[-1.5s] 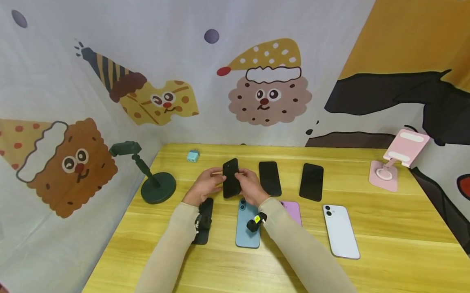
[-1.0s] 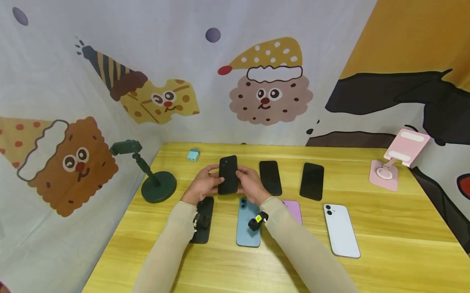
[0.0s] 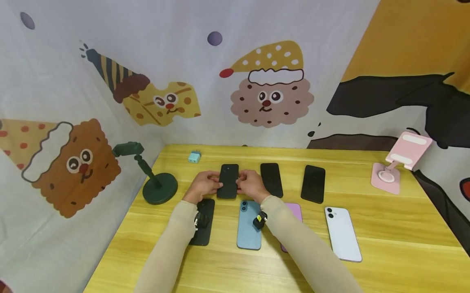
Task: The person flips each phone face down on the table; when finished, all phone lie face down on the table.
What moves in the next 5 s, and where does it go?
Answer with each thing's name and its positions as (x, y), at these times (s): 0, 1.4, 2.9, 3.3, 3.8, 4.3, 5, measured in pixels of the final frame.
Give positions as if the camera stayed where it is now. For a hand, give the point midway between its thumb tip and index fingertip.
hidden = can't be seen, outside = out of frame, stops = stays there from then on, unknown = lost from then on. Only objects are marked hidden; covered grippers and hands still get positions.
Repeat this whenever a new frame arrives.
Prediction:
left hand: (222, 179) (222, 179) (262, 172) (264, 172) (265, 172) (269, 170) (273, 173)
right hand: (237, 177) (237, 179) (280, 168) (282, 170) (278, 171) (272, 171) (275, 169)

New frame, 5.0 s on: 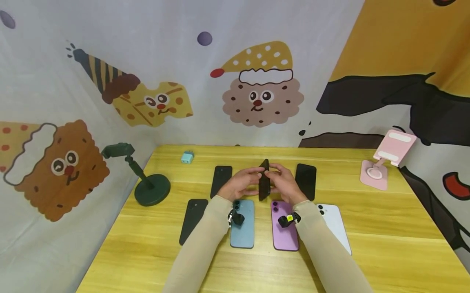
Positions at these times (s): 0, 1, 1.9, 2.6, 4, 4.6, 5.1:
left hand: (265, 172) (256, 172) (255, 175) (256, 179) (270, 173) (292, 171) (299, 175)
right hand: (268, 168) (273, 167) (272, 172) (272, 176) (281, 174) (304, 169) (315, 169)

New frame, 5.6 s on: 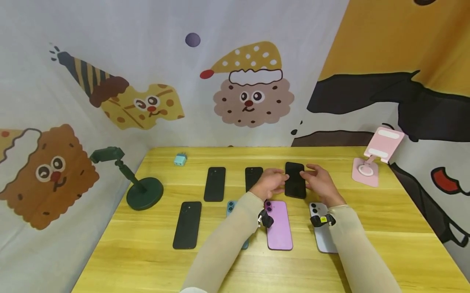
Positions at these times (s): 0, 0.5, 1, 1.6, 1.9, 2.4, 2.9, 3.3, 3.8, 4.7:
left hand: (290, 173) (287, 174) (293, 174) (300, 176) (300, 179) (295, 177) (294, 177) (293, 178) (291, 180) (288, 181)

